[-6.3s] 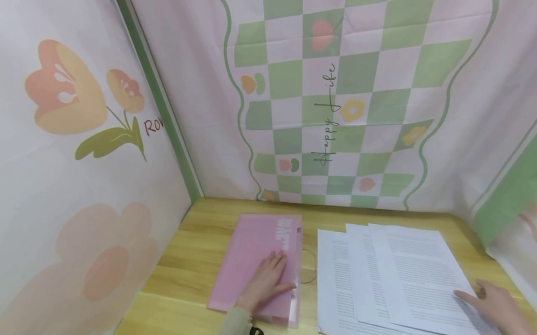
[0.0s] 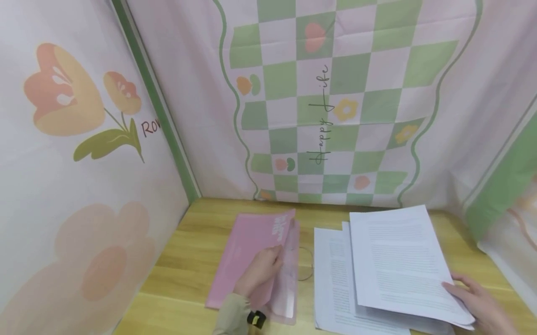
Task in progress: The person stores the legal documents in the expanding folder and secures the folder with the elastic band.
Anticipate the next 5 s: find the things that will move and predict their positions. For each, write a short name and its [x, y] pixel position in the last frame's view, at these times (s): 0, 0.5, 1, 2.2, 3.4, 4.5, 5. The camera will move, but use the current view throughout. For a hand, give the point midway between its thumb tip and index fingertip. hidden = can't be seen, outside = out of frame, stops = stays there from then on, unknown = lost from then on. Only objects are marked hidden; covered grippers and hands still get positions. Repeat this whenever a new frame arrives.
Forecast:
bundle of printed white documents: hidden [389, 260] [378, 260] [359, 259] [338, 258] [321, 259] [315, 261]

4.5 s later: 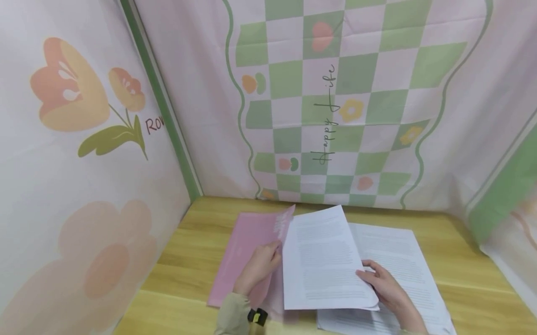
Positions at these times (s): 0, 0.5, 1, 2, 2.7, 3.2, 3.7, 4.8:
bundle of printed white documents: [324, 260] [317, 262] [311, 261] [311, 258] [306, 261] [305, 264] [302, 261] [296, 260]
right hand: [368, 266] [361, 265] [353, 265] [353, 261] [344, 267] [349, 270] [344, 268] [329, 266]

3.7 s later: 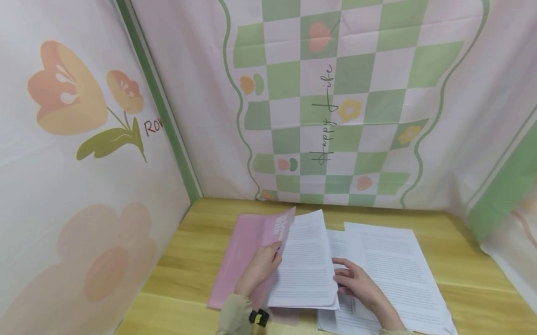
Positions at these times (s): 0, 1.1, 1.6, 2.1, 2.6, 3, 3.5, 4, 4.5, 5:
bundle of printed white documents: [302, 262] [296, 260] [293, 261] [290, 262] [288, 263] [287, 264] [287, 263] [285, 264] [283, 265] [281, 267]
right hand: [345, 268] [329, 266] [322, 268] [316, 269] [310, 269] [309, 268] [308, 268] [306, 266] [303, 267] [297, 267]

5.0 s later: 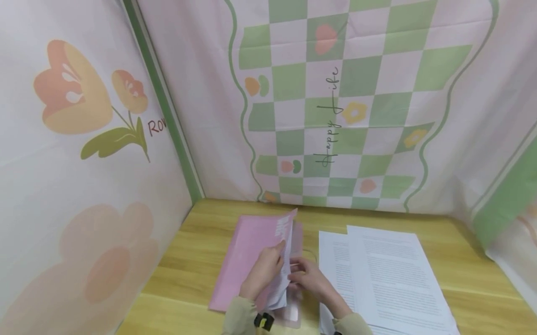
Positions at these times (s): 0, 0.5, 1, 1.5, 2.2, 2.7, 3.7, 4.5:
right hand: [300, 270] [295, 270] [294, 269] [304, 268] [334, 265] [364, 264] [404, 269] [427, 274]

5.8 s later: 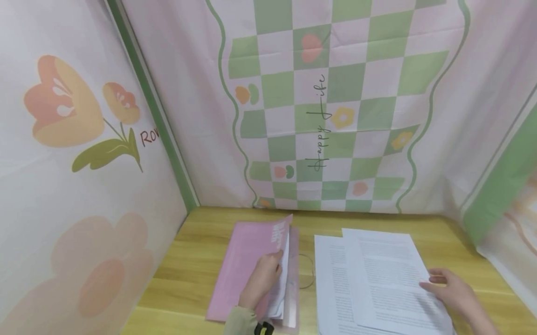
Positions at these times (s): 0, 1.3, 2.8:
right hand: [436, 276] [439, 288] [439, 292]

